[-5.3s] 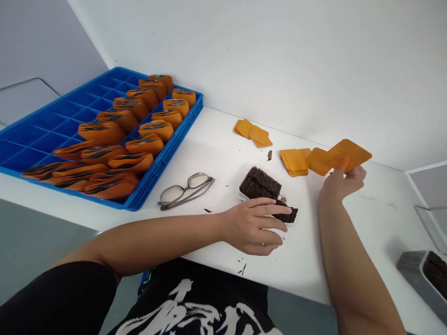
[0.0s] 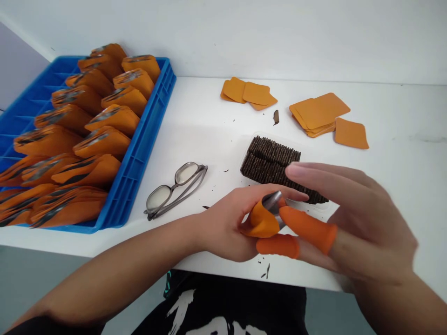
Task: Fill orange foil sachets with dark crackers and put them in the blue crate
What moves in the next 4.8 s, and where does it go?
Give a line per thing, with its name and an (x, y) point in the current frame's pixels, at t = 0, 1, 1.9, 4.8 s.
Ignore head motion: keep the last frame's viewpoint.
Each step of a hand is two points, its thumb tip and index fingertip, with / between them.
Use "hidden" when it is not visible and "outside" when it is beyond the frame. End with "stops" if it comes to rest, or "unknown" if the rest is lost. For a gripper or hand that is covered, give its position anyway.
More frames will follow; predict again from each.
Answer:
orange foil sachet: (264, 216) (265, 217) (263, 216) (267, 232)
left hand: (275, 246)/(289, 229) (265, 230)/(290, 208) (265, 228)/(279, 210) (280, 239)/(278, 233)
right hand: (288, 208)/(288, 222) (275, 212)/(275, 226) (289, 265)/(286, 233) unknown

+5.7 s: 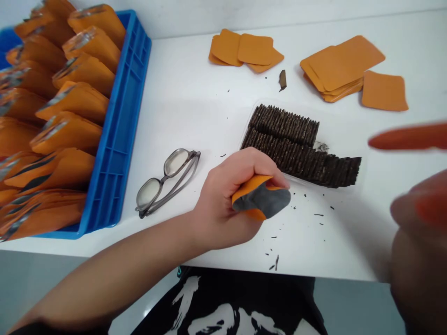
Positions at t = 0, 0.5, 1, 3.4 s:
orange foil sachet: (260, 197) (274, 226) (261, 195) (247, 162)
left hand: (276, 193)/(286, 196) (312, 223)/(299, 207) (274, 185)/(288, 185) (263, 174)/(262, 125)

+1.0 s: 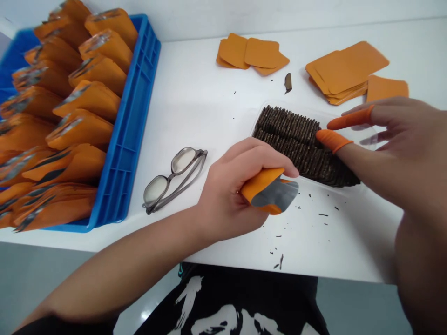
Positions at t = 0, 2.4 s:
orange foil sachet: (270, 191) (254, 160)
left hand: (282, 182)/(297, 180) (270, 172)/(271, 123)
right hand: (329, 138)/(332, 128) (317, 182)/(328, 186)

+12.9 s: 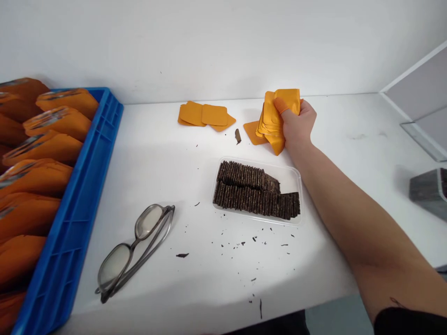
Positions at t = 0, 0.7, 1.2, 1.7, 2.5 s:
stack of orange foil sachets: (278, 118) (295, 114) outside hidden hidden
right hand: (277, 98)/(286, 105) (313, 87)/(306, 100) unknown

